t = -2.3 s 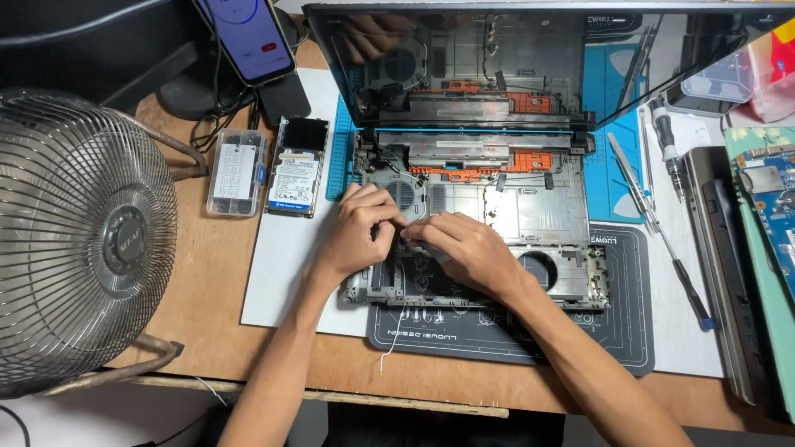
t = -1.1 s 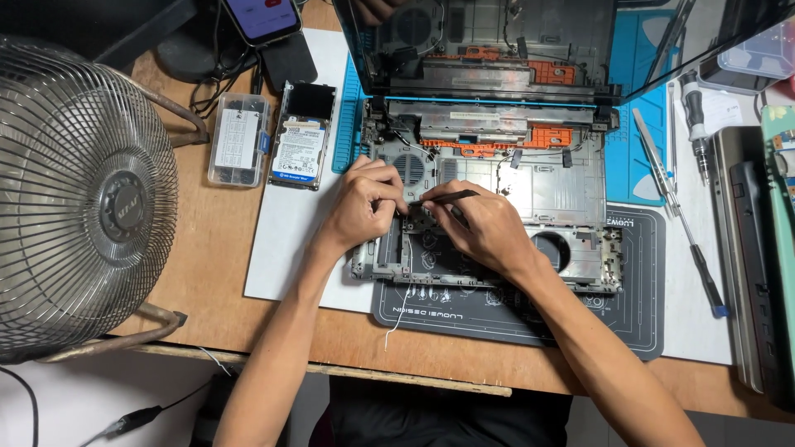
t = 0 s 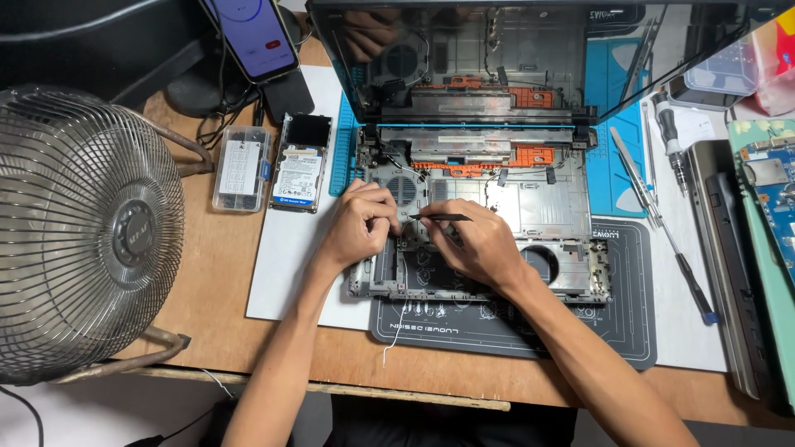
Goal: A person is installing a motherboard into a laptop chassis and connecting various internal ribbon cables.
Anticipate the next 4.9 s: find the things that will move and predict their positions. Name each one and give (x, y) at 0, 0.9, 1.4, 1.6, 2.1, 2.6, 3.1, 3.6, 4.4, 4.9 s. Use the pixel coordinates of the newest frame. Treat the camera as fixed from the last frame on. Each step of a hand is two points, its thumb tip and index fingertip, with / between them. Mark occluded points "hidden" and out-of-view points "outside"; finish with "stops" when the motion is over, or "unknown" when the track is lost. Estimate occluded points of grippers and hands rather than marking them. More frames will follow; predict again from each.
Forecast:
black plastic spudger: (445, 217) (445, 223) (459, 240) (491, 222) (569, 177) (605, 169) stops
left hand: (383, 214)/(394, 236) (385, 214)/(394, 236) (381, 213)/(403, 223) (382, 213)/(404, 222) (383, 211)/(404, 224) (383, 212)/(403, 224) (385, 213)/(404, 223) (384, 214)/(405, 224) (386, 215)/(407, 225) (376, 219)/(390, 235)
right hand: (424, 220)/(421, 215) (425, 223)/(421, 219) (432, 231)/(427, 225) (439, 235)/(432, 224) (571, 194)/(568, 179) (609, 188)/(613, 173) (610, 192)/(621, 164) (610, 188)/(613, 167) (597, 193)/(590, 182) (597, 192)/(589, 182)

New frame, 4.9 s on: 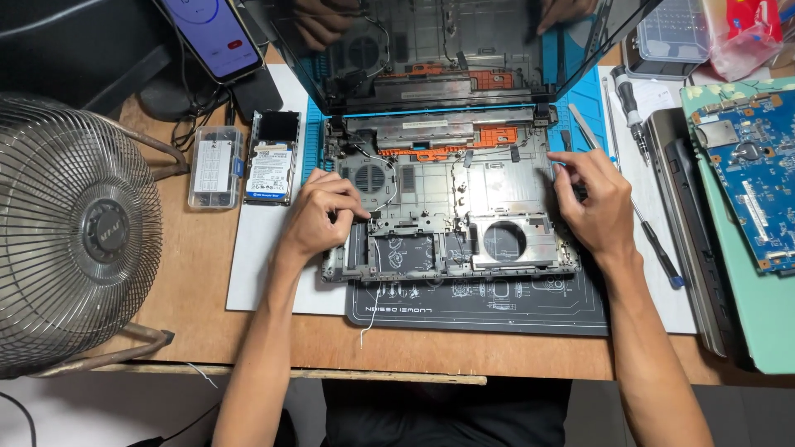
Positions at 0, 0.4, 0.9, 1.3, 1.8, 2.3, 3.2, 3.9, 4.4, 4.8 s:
blue laptop motherboard: (750, 178) (750, 178) (750, 178) (750, 178) (750, 178) (750, 178) (750, 178) (742, 185) (749, 186) outside
left hand: (346, 206)/(360, 221) (351, 213)/(368, 225) (352, 207)/(372, 223) (354, 207)/(374, 224) (356, 207)/(373, 222) (396, 206)/(407, 212) (634, 155)/(651, 128) (773, 115)/(782, 93) (783, 97)/outside outside
right hand: (558, 166)/(549, 157) (556, 167)/(548, 158) (555, 169)/(547, 160) (557, 169)/(548, 161) (559, 171)/(550, 163) (560, 171)/(554, 164) (671, 145)/(673, 134) outside outside outside

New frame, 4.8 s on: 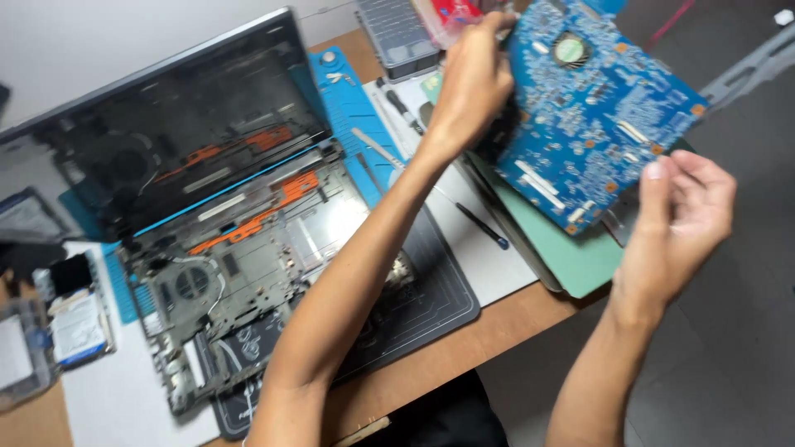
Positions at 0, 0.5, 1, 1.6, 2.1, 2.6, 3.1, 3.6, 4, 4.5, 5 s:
blue laptop motherboard: (586, 112) (526, 182) (343, 258) (271, 268) (291, 271) (282, 263) (256, 282) (249, 288) (246, 291) (244, 295) (241, 297)
left hand: (498, 54)/(514, 15) (388, 179)/(399, 147) (208, 288)/(210, 280) (132, 292)/(137, 287) (141, 301)/(148, 301) (83, 290)/(93, 290) (107, 286)/(119, 281) (112, 288)/(122, 281) (117, 288)/(127, 280) (120, 289)/(129, 279) (113, 289)/(117, 276)
right hand: (660, 163)/(680, 159) (613, 213)/(612, 190) (372, 244)/(368, 228) (289, 235)/(288, 206) (317, 238)/(313, 218) (294, 237)/(292, 215) (264, 252)/(266, 232) (265, 249)/(263, 239) (264, 255)/(260, 245) (276, 248)/(268, 236) (281, 248)/(273, 230)

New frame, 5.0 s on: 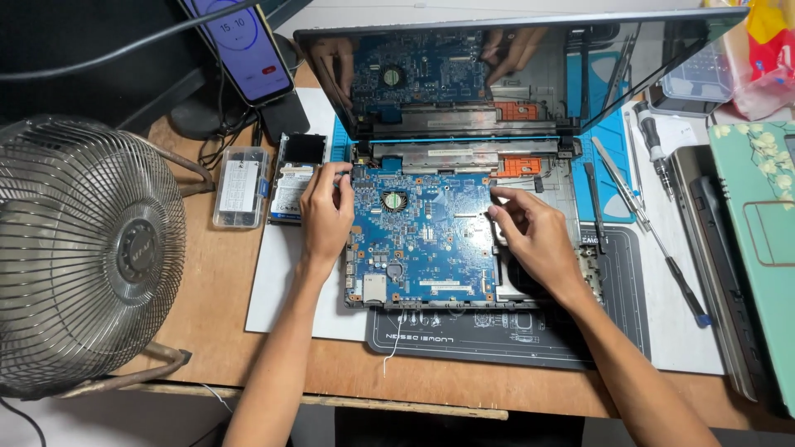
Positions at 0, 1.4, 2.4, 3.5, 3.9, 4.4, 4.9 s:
metal tweezers: (614, 175) (614, 175) (618, 161) (530, 226) (407, 180) (419, 138) (409, 138)
left hand: (343, 178)/(350, 169) (339, 145)/(352, 153) (335, 151)/(351, 156) (342, 150)/(354, 158) (340, 151)/(353, 157) (336, 149)/(350, 154) (342, 150)/(355, 159)
right hand: (495, 214)/(492, 195) (486, 216)/(485, 201) (620, 180)/(629, 167) (493, 209)/(501, 207) (389, 175)/(393, 171) (411, 142)/(416, 133) (399, 143)/(403, 132)

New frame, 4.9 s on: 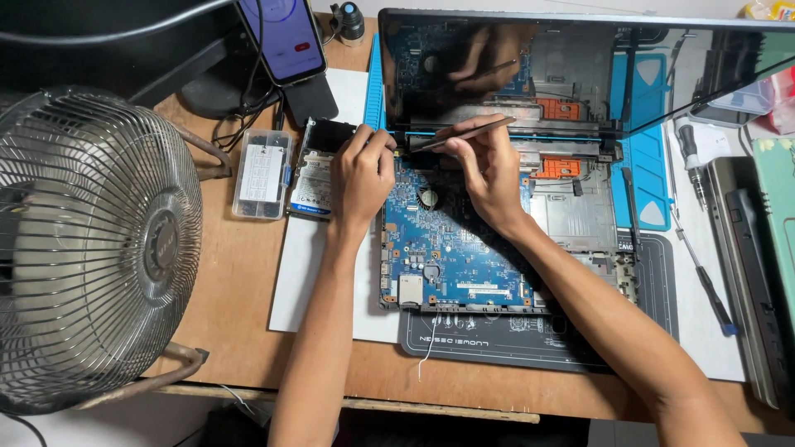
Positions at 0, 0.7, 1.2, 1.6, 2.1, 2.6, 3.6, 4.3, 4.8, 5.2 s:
metal tweezers: (462, 134) (451, 138) (451, 143) (448, 147) (450, 146) (450, 148) (451, 151) (458, 152) (459, 167) (444, 171)
left hand: (380, 141)/(393, 151) (370, 143)/(389, 149) (368, 142)/(387, 146) (387, 148)/(394, 147) (391, 152)/(393, 152) (392, 151)/(395, 153) (371, 156)/(389, 166) (370, 151)/(390, 166) (377, 145)/(392, 163) (384, 146)/(394, 166)
right hand: (452, 139)/(457, 127) (440, 141)/(447, 130) (439, 146)/(443, 138) (438, 147)/(442, 142) (437, 151)/(440, 143) (436, 151)/(437, 145) (434, 157)/(436, 149) (447, 154)/(448, 147) (445, 168)/(447, 166) (441, 175)/(436, 163)

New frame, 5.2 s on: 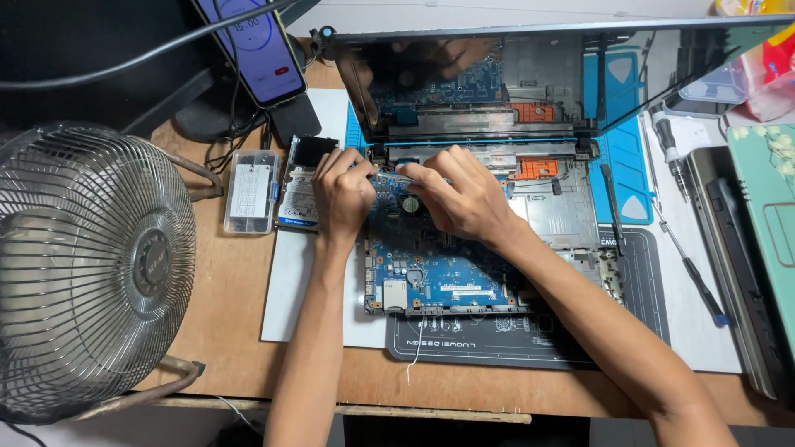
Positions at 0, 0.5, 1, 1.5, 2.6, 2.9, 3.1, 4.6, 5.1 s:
metal tweezers: (404, 179) (573, 179) (637, 156) (627, 166) (639, 180) stops
black screwdriver with blue cap: (693, 271) (693, 271) (693, 271) (693, 271) (693, 271) (693, 271) (680, 248) (526, 219) (506, 207)
left hand: (363, 159)/(375, 177) (367, 158)/(378, 176) (365, 167)/(379, 183) (374, 162)/(385, 183) (387, 178)/(414, 192) (397, 182)/(415, 194) (408, 188)/(423, 199) (459, 208)/(467, 202) (444, 198)/(458, 199)
right hand: (412, 183)/(405, 172) (583, 182)/(572, 172) (645, 169)/(657, 173) (625, 180)/(639, 170) (553, 205)/(543, 202) (643, 203)/(641, 196) (684, 254)/(686, 239) (513, 215)/(489, 198) (507, 210)/(497, 197)

